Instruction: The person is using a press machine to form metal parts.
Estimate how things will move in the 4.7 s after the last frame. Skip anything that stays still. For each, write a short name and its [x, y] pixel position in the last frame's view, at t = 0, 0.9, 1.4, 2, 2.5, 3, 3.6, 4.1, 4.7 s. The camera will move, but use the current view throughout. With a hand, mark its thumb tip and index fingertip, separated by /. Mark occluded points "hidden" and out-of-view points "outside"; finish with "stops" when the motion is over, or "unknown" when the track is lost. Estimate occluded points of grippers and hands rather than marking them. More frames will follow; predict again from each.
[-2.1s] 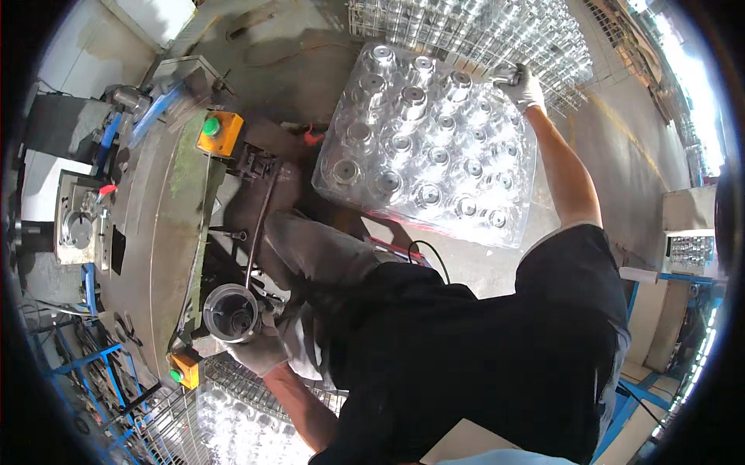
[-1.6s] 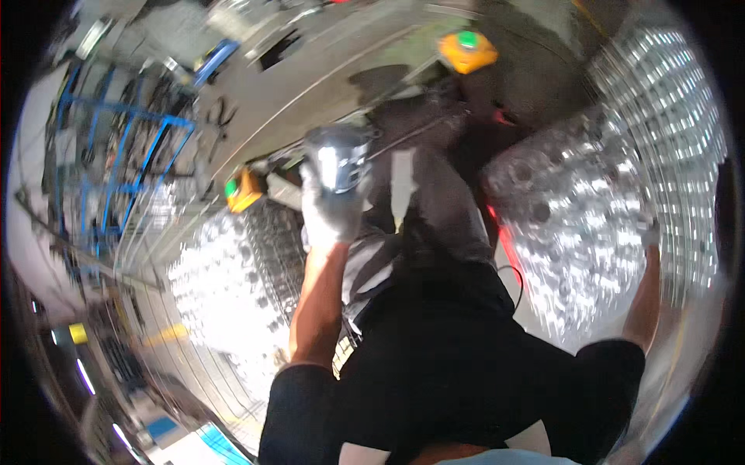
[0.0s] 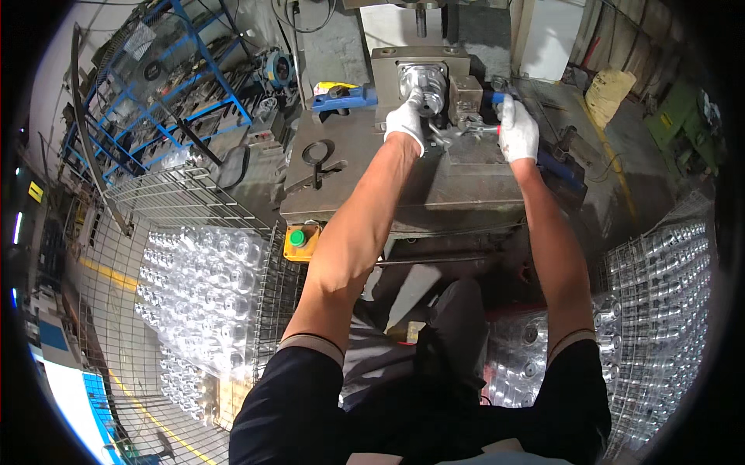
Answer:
shiny metal cup-shaped part: [423, 86] [423, 89] [423, 89] [423, 89] [423, 89] [423, 89] [421, 80] [396, 110] [463, 210]
shiny metal cup-shaped part: hidden hidden hidden hidden hidden [187, 240] [180, 239] [184, 276] [310, 313]
left hand: [417, 88]/[422, 98] [330, 263]/[300, 233] [356, 285]/[341, 265] [341, 305]/[343, 301] [253, 316]/[250, 311] [200, 243]/[181, 251] [184, 234]/[174, 240] [180, 282]/[182, 273] [279, 315]/[294, 291]
right hand: [502, 97]/[498, 104] [530, 229]/[548, 212] [512, 234]/[535, 212] [487, 159]/[505, 134] [506, 138]/[518, 130] [443, 119]/[469, 97] [429, 91]/[454, 81] [389, 131]/[431, 103] [438, 226]/[489, 195]

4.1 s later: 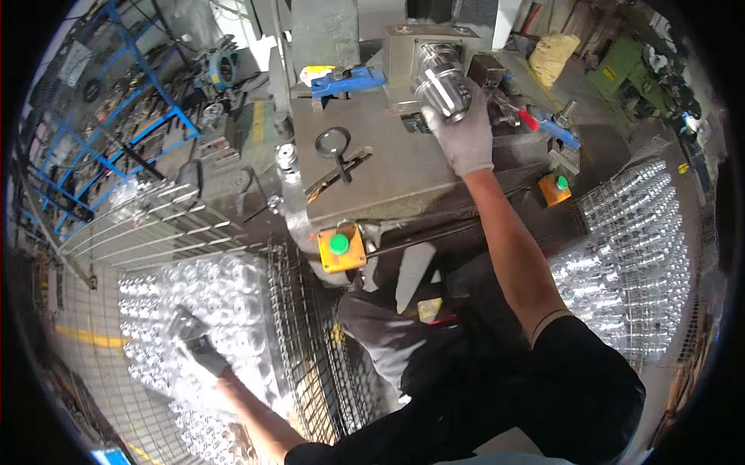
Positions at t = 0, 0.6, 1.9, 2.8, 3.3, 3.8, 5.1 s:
shiny metal cup-shaped part: [443, 88] [519, 181] [610, 341] hidden hidden hidden hidden
shiny metal cup-shaped part: [186, 328] [392, 328] [494, 253] [478, 177] [453, 82] [419, 65] [443, 67]
left hand: [184, 336]/[182, 325] [356, 340]/[354, 307] [472, 247]/[470, 234] [443, 177]/[459, 165] [428, 81]/[448, 80] [402, 74]/[419, 71] [355, 260]/[331, 231]
right hand: [429, 110]/[466, 82] [494, 199]/[531, 164] [609, 345]/[619, 333] [630, 311]/[644, 302] [578, 257]/[588, 234] [544, 203]/[552, 174] [541, 194]/[550, 176]

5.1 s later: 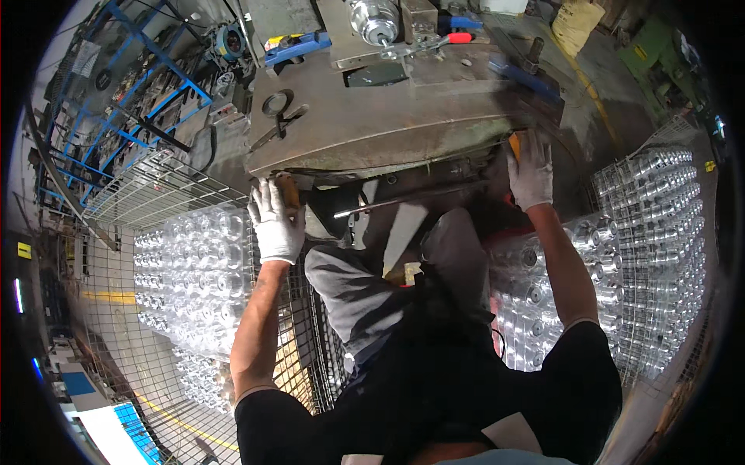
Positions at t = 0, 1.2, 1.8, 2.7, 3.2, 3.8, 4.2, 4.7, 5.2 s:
shiny metal cup-shaped part: [375, 20] [375, 20] [375, 20] [352, 108] [392, 125] [411, 137] [409, 146] [398, 171] [465, 219]
clear plastic tray: [207, 279] [207, 279] [207, 279] [209, 285] [204, 291] [173, 430] [246, 460] [258, 441] hidden
red-handled toggle clamp: [459, 38] [474, 40] [464, 60] stops
left hand: [298, 209]/[272, 181] [324, 273]/[304, 263] [251, 360]/[249, 360] [217, 345]/[225, 348] [200, 352]/[200, 350] [224, 445]/[226, 442] [250, 437]/[258, 432] [268, 421]/[271, 415] [285, 374]/[295, 371]
right hand: [513, 153]/[526, 133] [461, 36]/[465, 23] [364, 71]/[390, 40] [342, 125]/[383, 82] [383, 135]/[408, 102] [397, 138]/[409, 113] [398, 145]/[405, 126] [391, 167]/[391, 147] [446, 239]/[484, 207]

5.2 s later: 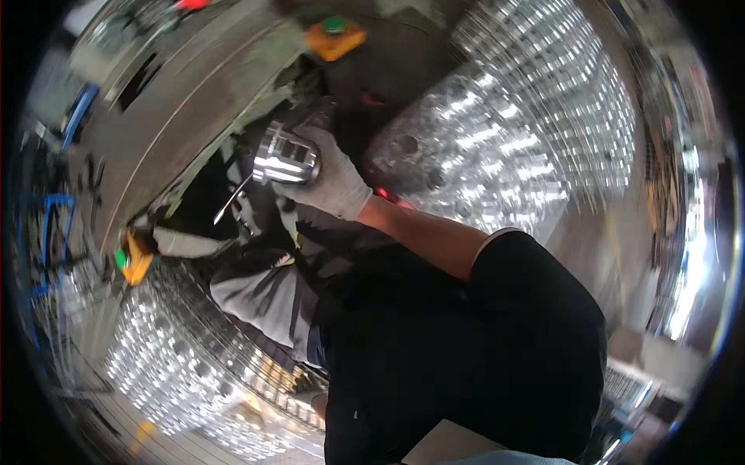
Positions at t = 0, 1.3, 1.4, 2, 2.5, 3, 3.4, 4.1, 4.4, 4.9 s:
shiny metal cup-shaped part: hidden hidden [210, 398] [225, 393] [154, 318] [136, 146] [121, 41] [126, 32] [115, 34] [114, 35]
red-handled toggle clamp: [193, 3] [193, 3] [193, 3] [193, 3] [193, 3] [193, 3] [193, 3] outside outside outside
left hand: [280, 392]/[287, 382] [200, 396]/[202, 399] [210, 394]/[210, 402] [221, 394]/[221, 406] [147, 345]/[155, 306] [117, 175]/[140, 137] [101, 57]/[129, 40] [118, 47]/[138, 39] [107, 41]/[130, 39] [142, 240]/[111, 240]
right hand: [287, 188]/[305, 129] [471, 104]/[484, 84] [432, 100]/[436, 78] [285, 151]/[279, 124] [175, 292]/[147, 279] [178, 117]/[170, 87] [246, 139]/[233, 111] outside outside [318, 44]/[325, 18]

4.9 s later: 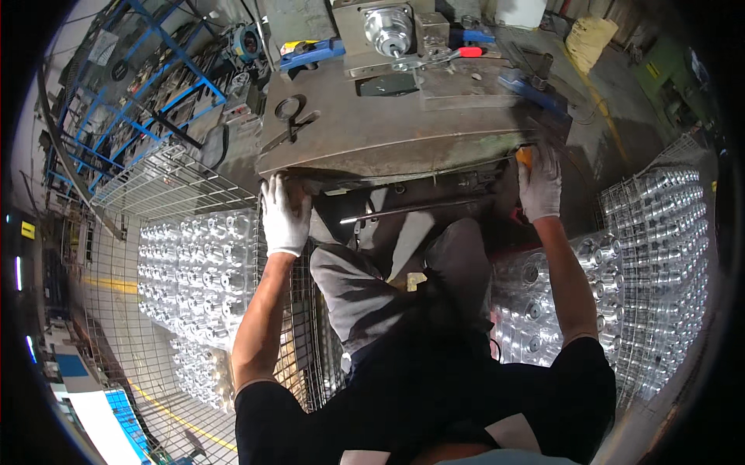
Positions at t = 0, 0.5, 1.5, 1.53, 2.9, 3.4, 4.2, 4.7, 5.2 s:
shiny metal cup-shaped part: [389, 30] [389, 30] [389, 30] [389, 30] [377, 88] [447, 152] [581, 298] [609, 345] hidden
shiny metal cup-shaped part: hidden hidden hidden hidden [220, 316] [257, 264] [392, 217] [365, 219] [387, 193]
red-handled toggle clamp: [469, 52] [469, 52] [485, 64] [491, 65] [474, 74] stops
left hand: [306, 194]/[280, 172] [312, 207]/[281, 179] [338, 221]/[325, 203] [327, 235]/[316, 220] [222, 313]/[209, 319] [249, 287]/[250, 261] [365, 225]/[380, 204] [348, 225]/[359, 204] [367, 202]/[382, 180]
right hand: [523, 161]/[536, 144] [520, 171]/[539, 148] [473, 52]/[478, 51] [476, 56]/[481, 52] [363, 97]/[404, 73] [425, 171]/[465, 137] [572, 307]/[585, 287] [600, 352]/[618, 345] [597, 353]/[612, 339]

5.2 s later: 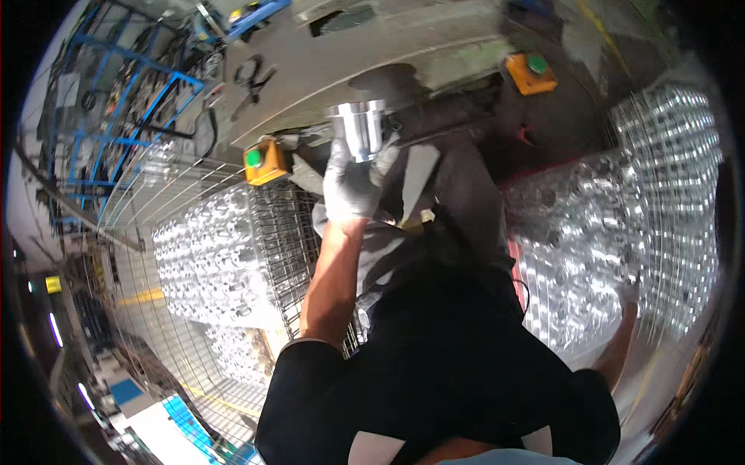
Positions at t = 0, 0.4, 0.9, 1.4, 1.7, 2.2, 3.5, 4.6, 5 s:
shiny metal cup-shaped part: [360, 129] [325, 50] outside outside outside outside outside outside [337, 19]
left hand: [338, 144]/[353, 117] [296, 66]/[323, 46] outside outside outside [287, 158]/[251, 143] [353, 120]/[310, 91] [255, 262]/[240, 266] [255, 252]/[235, 256]
right hand: [626, 285]/[641, 269] [599, 159]/[611, 135] [447, 5]/outside outside outside [510, 74]/[521, 52] outside outside [342, 21]/[348, 12]

